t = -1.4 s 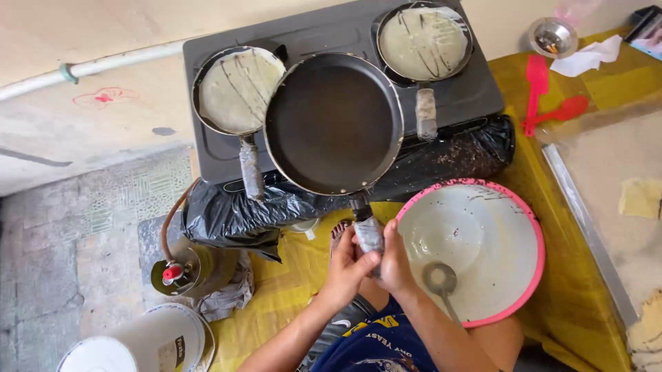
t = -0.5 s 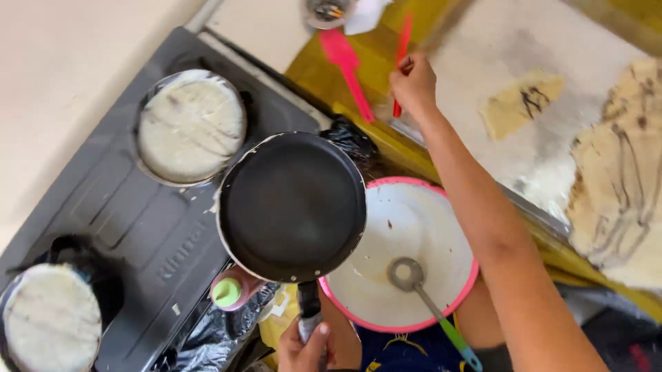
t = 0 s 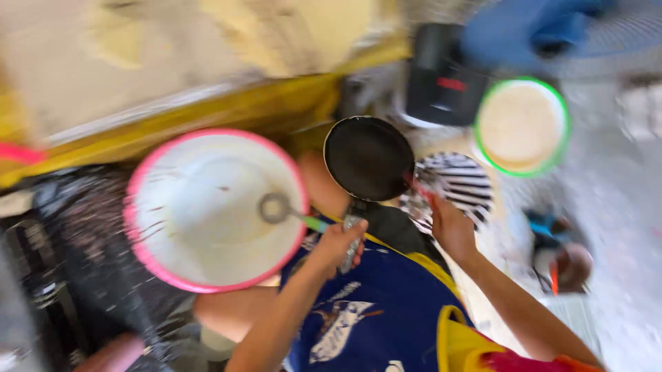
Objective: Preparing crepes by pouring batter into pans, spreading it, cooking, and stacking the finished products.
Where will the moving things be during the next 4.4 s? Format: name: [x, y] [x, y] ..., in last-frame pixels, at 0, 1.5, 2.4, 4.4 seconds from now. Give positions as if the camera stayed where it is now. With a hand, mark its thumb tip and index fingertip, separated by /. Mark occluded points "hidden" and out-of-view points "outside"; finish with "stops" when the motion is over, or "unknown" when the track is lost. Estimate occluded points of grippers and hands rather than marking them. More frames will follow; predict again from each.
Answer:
black frying pan with wrapped handle: [369, 158] [415, 182] [440, 186] outside
red silicone spatula: [422, 190] [454, 183] [482, 157] [296, 162]
left hand: [362, 222]/[359, 238] [396, 231]/[371, 224] [380, 222]/[377, 241] outside
right hand: [436, 210]/[435, 196] [443, 201]/[444, 197] [479, 179]/[476, 168] [316, 167]/[315, 162]

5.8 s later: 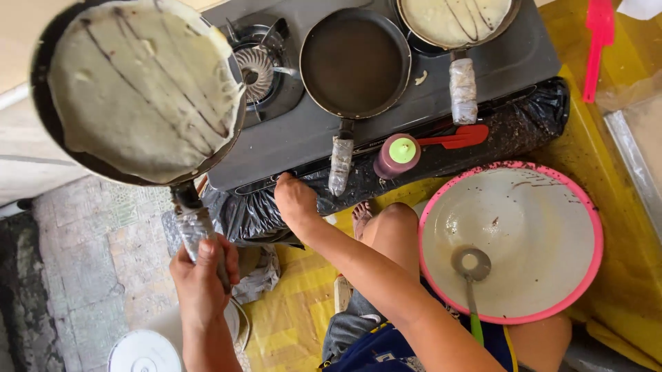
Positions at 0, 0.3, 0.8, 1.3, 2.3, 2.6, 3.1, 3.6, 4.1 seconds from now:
black frying pan with wrapped handle: [140, 91] [369, 78] outside outside [371, 140] [366, 122] [449, 133] outside outside
red silicone spatula: [455, 138] [455, 138] [455, 138] [455, 138] [455, 138] [468, 147] [512, 154] outside outside
crepe with chocolate stripes: [145, 91] [364, 78] outside outside stops
left hand: [208, 238]/[224, 242] [358, 249]/[361, 243] outside/[548, 369] [550, 370]/[520, 362] [424, 271]/[419, 256] [377, 258]/[373, 254] [420, 254]/[413, 261] outside outside
right hand: [284, 179]/[290, 186] [386, 223]/[360, 220] outside outside [475, 193]/[450, 194] [449, 151]/[454, 149] [503, 155]/[511, 155] outside outside

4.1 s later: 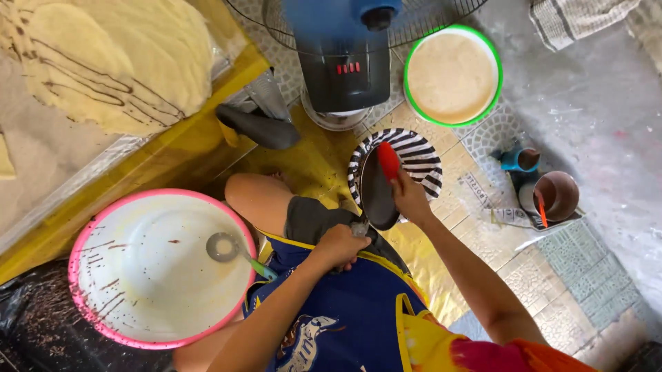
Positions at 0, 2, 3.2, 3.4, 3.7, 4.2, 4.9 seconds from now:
black frying pan with wrapped handle: [379, 188] outside outside stops
black frying pan with wrapped handle: outside outside outside outside [10, 135] [71, 58] outside
red silicone spatula: [390, 165] [321, 128] [54, 364] stops
crepe with chocolate stripes: outside outside outside outside [4, 138] [81, 98] [81, 98]
left hand: [363, 240]/[347, 241] outside outside outside [191, 366]/[164, 365] [201, 348]/[172, 344] outside
right hand: [396, 178]/[401, 171] [314, 148]/[305, 127] outside outside [182, 189]/[164, 173] [226, 84]/[183, 58] outside

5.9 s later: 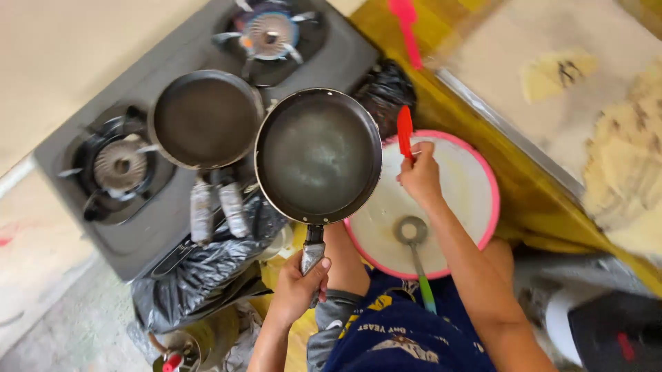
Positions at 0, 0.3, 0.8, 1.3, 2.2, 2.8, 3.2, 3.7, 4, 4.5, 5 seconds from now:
black frying pan with wrapped handle: [318, 156] [542, 284] outside outside outside outside [214, 98] [188, 121] [185, 104] stops
red silicone spatula: [405, 136] [580, 322] outside outside outside outside [520, 216] [326, 109] [325, 145] [311, 129] [311, 129]
left hand: [327, 262]/[325, 267] [451, 317]/[436, 323] outside outside/[487, 367] [514, 355]/[514, 351] [507, 354]/[490, 324] [227, 192]/[232, 217] [161, 177]/[171, 213] [150, 181]/[145, 195] [262, 268]/[237, 259] [331, 255]/[318, 239]
right hand: [411, 165]/[418, 149] [567, 340]/[578, 329] outside outside outside outside [495, 237]/[513, 231] [333, 117]/[343, 112] [337, 143]/[338, 128] [301, 121]/[292, 113] [276, 103]/[278, 101]

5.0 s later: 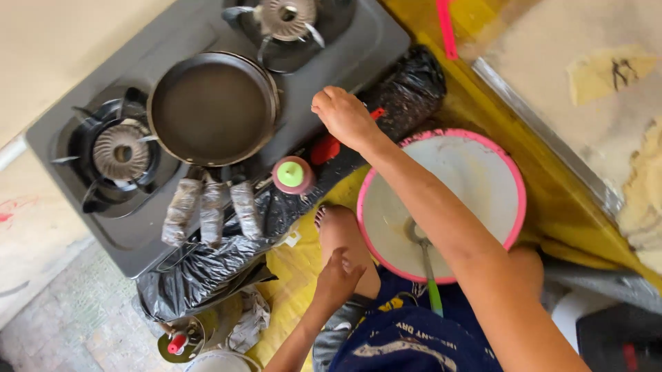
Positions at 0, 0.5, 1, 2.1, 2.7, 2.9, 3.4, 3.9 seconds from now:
white basin with pink rim: [442, 207] [443, 207] [441, 216] [639, 218] outside outside outside [490, 311]
metal ladle with green handle: [427, 263] [427, 263] [428, 266] [539, 299] outside outside outside [476, 348]
left hand: [362, 266]/[347, 246] [366, 203]/[357, 187] [367, 211]/[354, 199] [413, 195]/[415, 189] [521, 364]/[520, 332] [483, 345]/[480, 315] [459, 321]/[449, 296] [429, 279]/[420, 258]
right hand: [319, 105]/[323, 104] outside [427, 296]/[431, 305] outside/[534, 363] outside outside outside outside

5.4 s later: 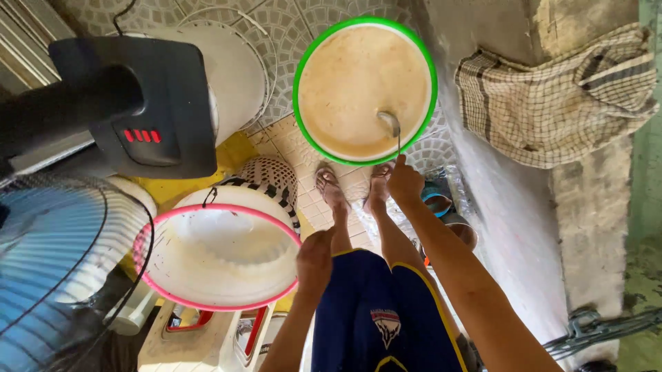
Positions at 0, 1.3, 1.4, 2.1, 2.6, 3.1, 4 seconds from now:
metal ladle with green handle: [396, 139] [307, 161] [306, 161] [310, 167] [304, 217] [295, 340] outside
green-rimmed basin of batter: [365, 91] [386, 108] [385, 110] [396, 133] [412, 178] [409, 260] outside
left hand: [332, 242]/[329, 237] [322, 144]/[321, 149] [321, 144]/[322, 149] [330, 153]/[327, 160] [328, 197]/[324, 205] [312, 322]/[319, 319] outside
right hand: [396, 174]/[401, 165] [467, 75]/[456, 93] [468, 79]/[456, 94] [480, 115]/[474, 125] [511, 153]/[501, 165] [512, 178]/[503, 199] outside

